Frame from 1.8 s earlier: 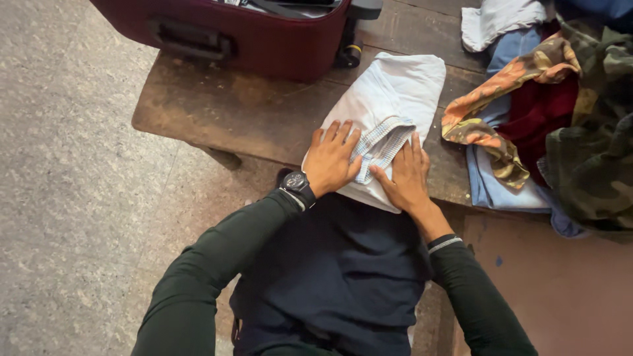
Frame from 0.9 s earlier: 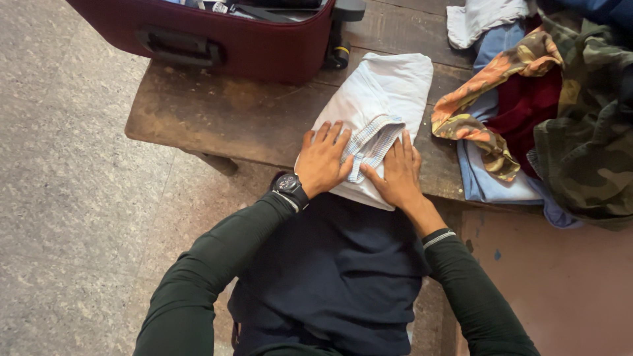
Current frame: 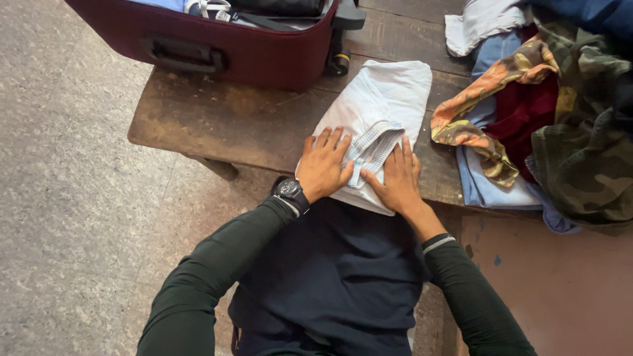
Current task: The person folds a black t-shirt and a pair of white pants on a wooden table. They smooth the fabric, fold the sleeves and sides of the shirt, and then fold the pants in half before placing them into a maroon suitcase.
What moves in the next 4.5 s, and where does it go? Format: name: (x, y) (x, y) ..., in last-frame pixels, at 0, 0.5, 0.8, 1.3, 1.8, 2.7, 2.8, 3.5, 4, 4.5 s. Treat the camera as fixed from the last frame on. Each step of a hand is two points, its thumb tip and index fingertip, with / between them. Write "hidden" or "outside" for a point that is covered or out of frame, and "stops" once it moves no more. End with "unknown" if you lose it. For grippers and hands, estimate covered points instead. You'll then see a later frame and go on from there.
right hand: (363, 174)/(387, 139) (363, 174)/(387, 139) (363, 174)/(387, 139) (363, 174)/(387, 140) (363, 174)/(387, 139) (363, 174)/(387, 140) (363, 174)/(387, 140) (363, 174)/(387, 140) (363, 173)/(387, 139) (372, 173)/(371, 150)

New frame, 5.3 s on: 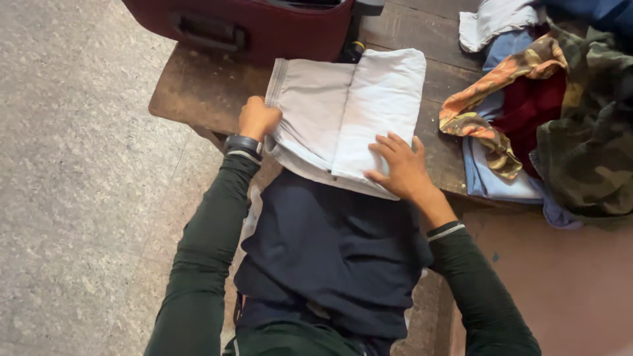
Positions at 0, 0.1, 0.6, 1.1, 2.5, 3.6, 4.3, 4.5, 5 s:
white pants: (348, 121) (350, 122) (344, 122) (384, 129) (343, 123) (368, 129) (351, 127) (345, 125) (371, 129)
left hand: (274, 109)/(267, 100) (279, 111)/(267, 94) (333, 145)/(320, 113) (329, 136)/(323, 112) (276, 103)/(270, 62) (295, 118)/(273, 82) (271, 104)/(243, 80) (271, 107)/(240, 79) (267, 108)/(239, 80)
right hand: (369, 174)/(373, 147) (375, 168)/(378, 147) (348, 178)/(340, 154) (498, 173)/(508, 167) (380, 168)/(403, 145) (519, 172)/(550, 162) (415, 162)/(440, 141) (422, 165)/(439, 147) (556, 165)/(574, 157)

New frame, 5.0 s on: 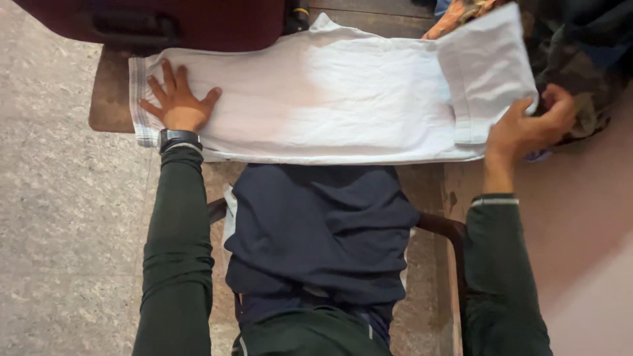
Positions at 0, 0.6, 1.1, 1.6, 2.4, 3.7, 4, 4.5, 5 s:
white pants: (328, 97) (309, 103) (311, 102) (304, 106) (293, 102) stops
left hand: (218, 92)/(180, 65) (174, 97)/(141, 71) (250, 105)/(218, 77) (256, 110)/(243, 78) (287, 125)/(309, 110) (323, 153)/(328, 119) (320, 155)/(328, 119) stops
right hand: (517, 102)/(534, 91) (426, 116)/(445, 94) (474, 107)/(487, 97) (485, 109)/(519, 102) (345, 134)/(352, 107) (345, 136)/(351, 108) (345, 137)/(351, 109) (340, 139)/(351, 108) (336, 140)/(350, 106)

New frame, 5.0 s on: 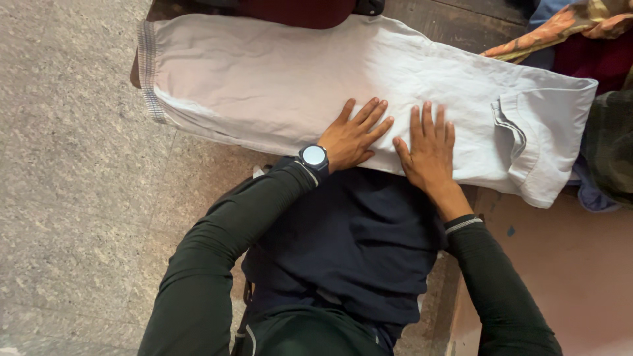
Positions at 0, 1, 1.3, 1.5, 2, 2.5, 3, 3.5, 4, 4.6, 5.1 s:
left hand: (370, 155)/(391, 118) (372, 155)/(392, 115) (372, 156)/(392, 115) (375, 151)/(392, 115) (373, 154)/(392, 114) (377, 133)/(378, 93) (375, 132)/(381, 96) (382, 125)/(379, 87) (387, 126)/(382, 89) outside (354, 121)/(353, 98)
right hand: (394, 142)/(418, 107) (382, 142)/(407, 107) (384, 138)/(414, 106) (379, 144)/(411, 110) (379, 140)/(411, 107) (380, 137)/(408, 106) (386, 136)/(417, 104) (384, 136)/(415, 105) (393, 133)/(426, 100) (392, 133)/(426, 102) (441, 117)/(463, 102)

